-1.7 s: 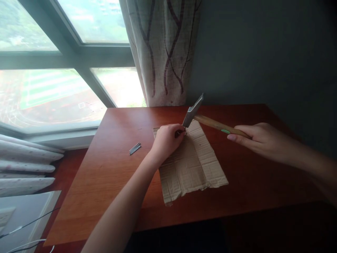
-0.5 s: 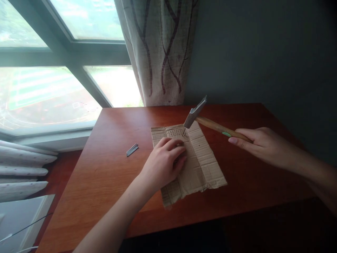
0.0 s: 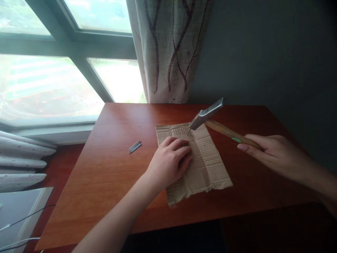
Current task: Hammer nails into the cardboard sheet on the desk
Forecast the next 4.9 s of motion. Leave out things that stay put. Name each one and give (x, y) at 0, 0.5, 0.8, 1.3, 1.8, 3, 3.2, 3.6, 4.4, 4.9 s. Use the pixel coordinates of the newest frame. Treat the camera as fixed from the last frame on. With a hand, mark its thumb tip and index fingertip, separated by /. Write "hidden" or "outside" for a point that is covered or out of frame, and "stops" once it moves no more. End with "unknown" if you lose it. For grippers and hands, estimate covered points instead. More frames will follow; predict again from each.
wooden-handled hammer: (223, 129) (222, 128) (223, 127) (218, 130) (221, 128) (213, 135) (215, 134) (220, 130) (247, 106) (251, 113)
left hand: (190, 157)/(193, 153) (189, 157)/(194, 153) (189, 156)/(193, 152) (189, 157)/(193, 153) (189, 156)/(193, 153) (189, 157)/(193, 152) (189, 156)/(193, 153) (189, 156)/(193, 153) (175, 145)/(183, 140) (134, 143)/(134, 144)
right hand: (236, 146)/(251, 154) (237, 146)/(247, 152) (235, 145)/(249, 152) (232, 147)/(246, 153) (233, 144)/(245, 151) (228, 148)/(244, 156) (229, 148)/(245, 156) (231, 146)/(246, 154) (222, 120)/(223, 133) (225, 124)/(224, 137)

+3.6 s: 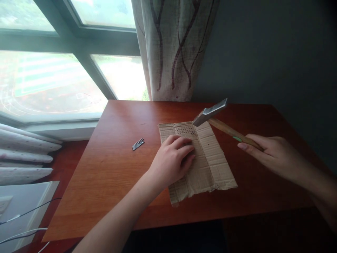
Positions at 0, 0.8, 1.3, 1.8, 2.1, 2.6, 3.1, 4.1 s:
wooden-handled hammer: (225, 129) (255, 104) (259, 111) stops
left hand: (192, 155)/(197, 151) (178, 143)/(186, 138) (137, 140)/(136, 142) (138, 147)/(137, 149) (138, 147)/(137, 150) (138, 147)/(137, 150) (138, 146)/(137, 150) (139, 147)/(137, 153)
right hand: (236, 145)/(252, 154) (227, 118)/(227, 131) (230, 122)/(229, 136) stops

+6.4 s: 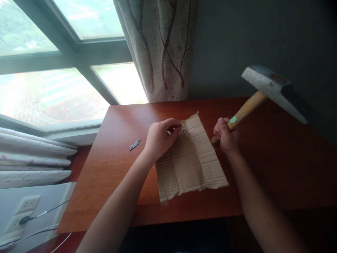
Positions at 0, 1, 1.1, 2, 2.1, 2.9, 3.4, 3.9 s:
wooden-handled hammer: (250, 105) (250, 106) (250, 106) (217, 120) (216, 119) (210, 123) (215, 122) (217, 125)
left hand: (177, 129)/(179, 128) (178, 130)/(180, 130) (178, 130)/(180, 130) (178, 131)/(181, 131) (178, 131)/(181, 131) (178, 132)/(181, 133) (177, 140)/(182, 136) (182, 155)/(185, 151)
right hand: (220, 119)/(223, 132) (220, 119)/(223, 133) (220, 119)/(223, 133) (238, 134)/(258, 145) (238, 135)/(260, 145) (229, 138)/(248, 146) (235, 139)/(254, 149) (233, 143)/(252, 152)

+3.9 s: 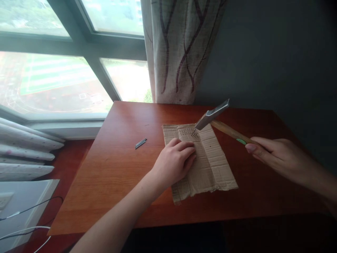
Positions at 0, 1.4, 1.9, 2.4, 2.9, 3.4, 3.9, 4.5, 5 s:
wooden-handled hammer: (228, 131) (219, 134) (221, 133) (219, 134) (239, 118) (260, 115) (259, 117) (266, 120) (268, 121)
left hand: (195, 156)/(197, 153) (194, 155)/(197, 154) (194, 155)/(197, 154) (194, 155)/(197, 153) (193, 155)/(196, 154) (194, 155)/(197, 153) (191, 152)/(198, 150) (138, 145)/(137, 148) (137, 149)/(136, 152)
right hand: (245, 148)/(259, 158) (236, 149)/(251, 159) (237, 148)/(250, 158) (236, 148)/(251, 159) (230, 138)/(238, 143) (234, 125)/(233, 138) (230, 127)/(231, 141) (234, 128)/(234, 142) (234, 128)/(235, 143)

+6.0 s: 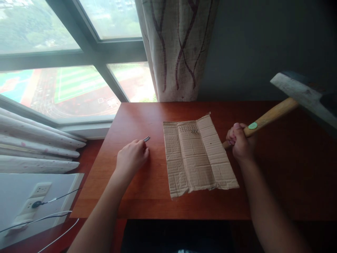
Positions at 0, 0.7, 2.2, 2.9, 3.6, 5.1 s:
wooden-handled hammer: (275, 113) (270, 113) (271, 112) (271, 112) (235, 105) (219, 123)
steel nail: (156, 141) (174, 126) (190, 128) stops
left hand: (146, 148)/(143, 152) (175, 132)/(175, 129) (187, 129)/(189, 128) (187, 130)/(188, 130) stops
right hand: (235, 124)/(238, 138) (234, 124)/(236, 139) (235, 123)/(238, 138) (234, 123)/(237, 138) (242, 128)/(246, 136) (239, 137)/(258, 148)

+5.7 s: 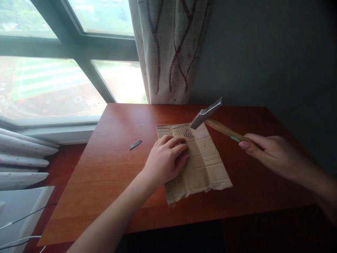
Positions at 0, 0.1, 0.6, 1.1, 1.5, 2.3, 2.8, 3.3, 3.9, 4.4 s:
wooden-handled hammer: (222, 129) (222, 130) (218, 131) (213, 132) (214, 131) (211, 133) (213, 132) (212, 132) (230, 120) (247, 107)
right hand: (239, 144)/(253, 154) (238, 145)/(250, 154) (233, 148)/(245, 156) (229, 146)/(242, 155) (230, 145)/(243, 153) (229, 147)/(242, 155) (230, 147)/(240, 154) (229, 147)/(241, 154) (233, 140)/(240, 144) (222, 119)/(223, 131)

